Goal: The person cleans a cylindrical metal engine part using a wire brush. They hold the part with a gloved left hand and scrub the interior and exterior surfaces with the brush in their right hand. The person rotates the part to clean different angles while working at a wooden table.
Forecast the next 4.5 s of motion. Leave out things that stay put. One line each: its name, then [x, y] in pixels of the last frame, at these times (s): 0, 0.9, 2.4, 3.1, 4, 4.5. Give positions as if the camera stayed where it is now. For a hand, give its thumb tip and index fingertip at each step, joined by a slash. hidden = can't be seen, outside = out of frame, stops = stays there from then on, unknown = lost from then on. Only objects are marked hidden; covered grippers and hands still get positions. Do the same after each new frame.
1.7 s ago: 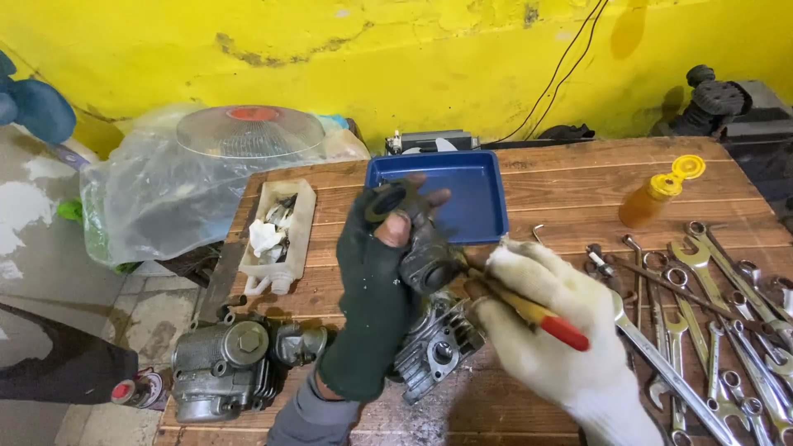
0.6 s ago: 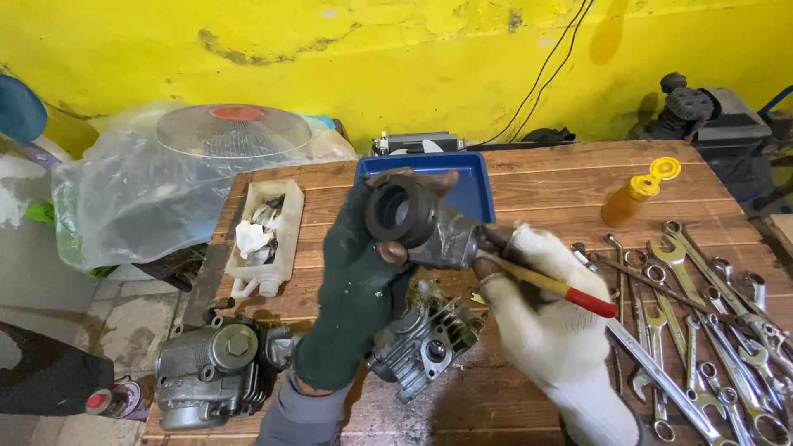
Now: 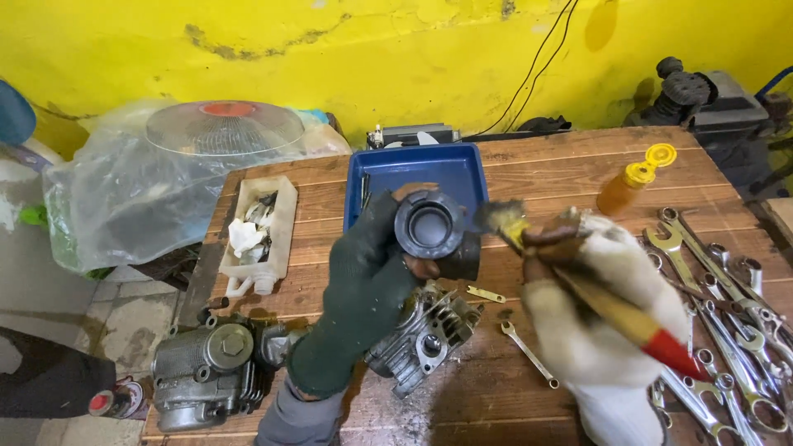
metal intake pipe with black rubber collar: [437, 235] [435, 234] [473, 423] [461, 417] [453, 438] [454, 438]
wooden brush with red tip: [592, 295] [620, 275] hidden hidden [570, 329] [570, 329]
small flat metal scraper blade: [486, 294] [486, 294] [486, 294] hidden outside outside
left hand: [427, 245]/[433, 191] [424, 250]/[421, 191] outside/[474, 384] [445, 412]/[469, 386] [422, 406]/[455, 399] [420, 402]/[454, 399]
right hand: [538, 265]/[563, 245] [567, 266]/[607, 228] [529, 304]/[517, 295] [523, 296]/[506, 284] outside outside

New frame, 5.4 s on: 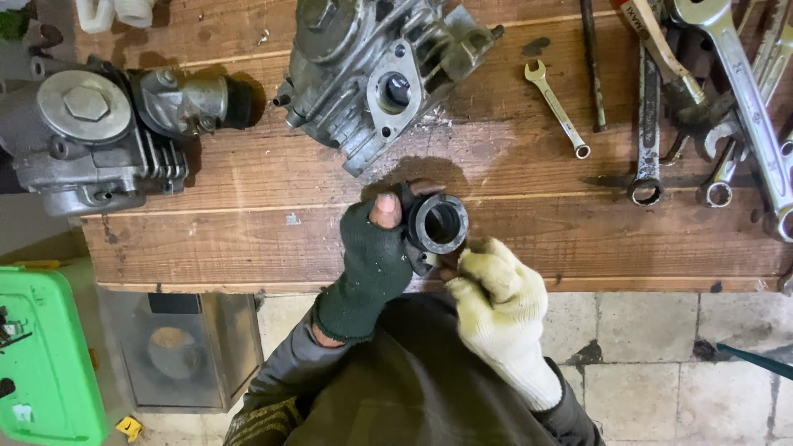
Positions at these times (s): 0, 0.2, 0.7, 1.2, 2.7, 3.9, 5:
right hand: [459, 279]/[461, 274] [462, 281]/[461, 276] [458, 280]/[461, 274] [463, 275]/[464, 269] [454, 268]/[453, 276] [444, 273]/[458, 278] [446, 268]/[466, 278]

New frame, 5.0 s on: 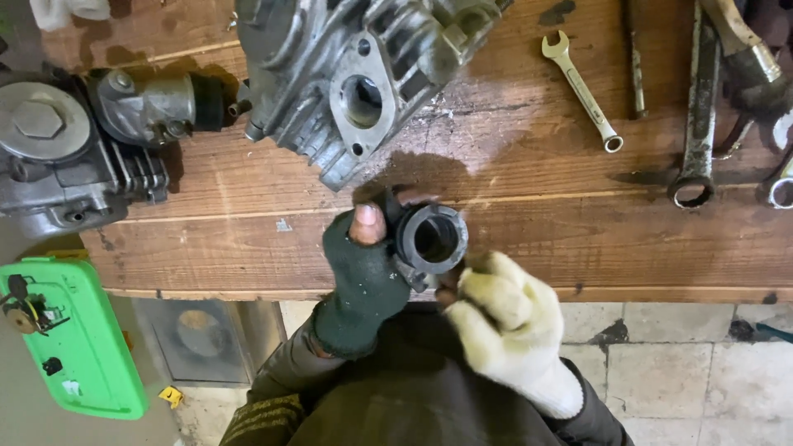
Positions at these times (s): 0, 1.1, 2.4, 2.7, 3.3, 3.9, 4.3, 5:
metal intake pipe with black rubber collar: [428, 244] [430, 239] [437, 227] [437, 227] [434, 224] [433, 226] [436, 229] [440, 228]
small flat metal scraper blade: [432, 282] [438, 283] [431, 277] [432, 276] [434, 278] [447, 258] [452, 250] [448, 255]
left hand: [370, 210]/[421, 200] [370, 201]/[428, 196] [380, 182]/[438, 184] [378, 181]/[438, 194] [377, 175]/[439, 181] [382, 173]/[439, 179] [408, 190]/[448, 150] [408, 188]/[453, 182]
right hand: [446, 289]/[468, 303] [458, 283]/[465, 309] [455, 272]/[465, 300] [458, 293]/[470, 285] [451, 276]/[464, 297] [473, 278]/[486, 268] [473, 277]/[490, 266] [472, 277]/[485, 278]

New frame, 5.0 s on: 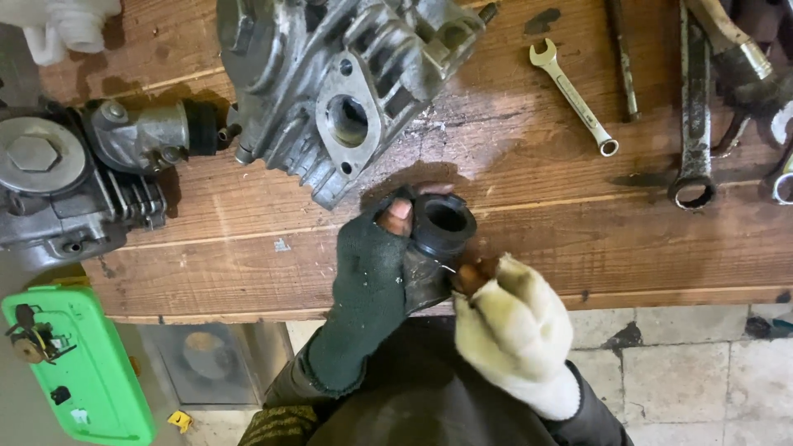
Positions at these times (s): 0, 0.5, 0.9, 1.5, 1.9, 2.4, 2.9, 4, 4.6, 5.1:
metal intake pipe with black rubber collar: [436, 244] [452, 250] [450, 249] [456, 273] stops
small flat metal scraper blade: [447, 269] [450, 281] [458, 279] [443, 308] [449, 305] [448, 303] [442, 311] [435, 308] [441, 300] [442, 311]
left hand: [401, 205]/[447, 196] [422, 212]/[460, 203] [418, 214]/[457, 198] [425, 249]/[462, 227] [425, 248]/[461, 226] [424, 243]/[457, 223] [424, 241]/[459, 226] [419, 249]/[453, 221] stops
right hand: [473, 290]/[486, 291] [489, 296]/[489, 295] [482, 291]/[502, 298] [469, 321]/[495, 328] [476, 322]/[497, 327] [479, 314]/[494, 321] [471, 332]/[482, 333] [454, 339]/[470, 329] [479, 321]/[482, 321] [478, 317]/[490, 323]

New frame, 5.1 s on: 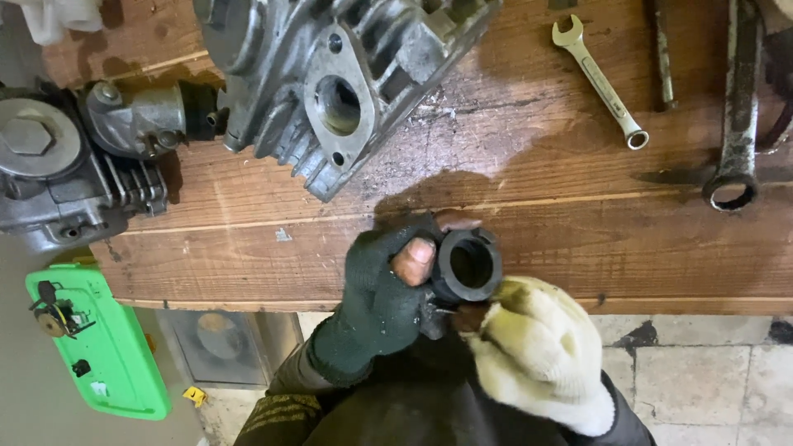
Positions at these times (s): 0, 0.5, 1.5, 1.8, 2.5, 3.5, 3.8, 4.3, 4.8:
metal intake pipe with black rubber collar: [461, 271] [452, 273] [451, 275] [450, 275] [407, 263] [394, 248] [395, 251] [395, 249] [401, 251]
small flat metal scraper blade: [446, 311] [447, 314] [429, 328] [438, 325] [467, 271] [439, 240] [430, 255] [426, 269] [430, 273]
left hand: [425, 246]/[465, 221] [414, 245]/[457, 224] [415, 241]/[454, 225] [413, 246]/[454, 227] [368, 194]/[396, 216] [399, 284]/[375, 225] [383, 270]/[376, 235] [396, 278]/[378, 230] [339, 244]/[385, 232]
right hand: [484, 319]/[496, 327] [476, 318]/[490, 322] [469, 329]/[465, 351] [473, 343]/[477, 333] [492, 288]/[512, 267] [467, 263]/[469, 240] [458, 267]/[464, 263] [453, 279]/[460, 283] [449, 283]/[463, 281]

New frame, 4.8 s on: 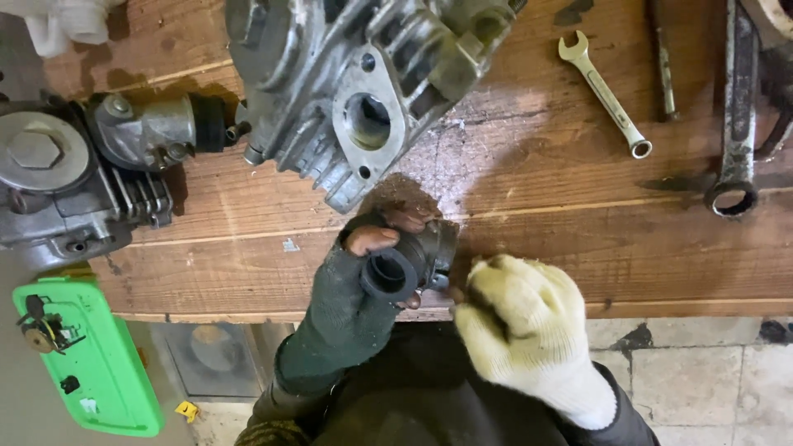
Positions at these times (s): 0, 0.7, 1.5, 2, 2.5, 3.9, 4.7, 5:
metal intake pipe with black rubber collar: [409, 260] [394, 254] [399, 249] stops
small flat metal scraper blade: [442, 282] [437, 267] [432, 247] [426, 251] [432, 263] [424, 267] [430, 267] [432, 263]
left hand: [347, 255]/[392, 242] [397, 278]/[376, 214] [393, 273]/[378, 222] [381, 270]/[378, 217] [385, 267]/[380, 217] [375, 263]/[373, 217] [382, 260]/[378, 220] [378, 258]/[382, 221]
right hand: [462, 292]/[476, 289] [465, 280]/[468, 272] [483, 240]/[448, 228] [474, 236]/[449, 234] [480, 266]/[449, 252] [451, 280]/[452, 279] [463, 279]/[466, 263] [474, 272]/[466, 262]

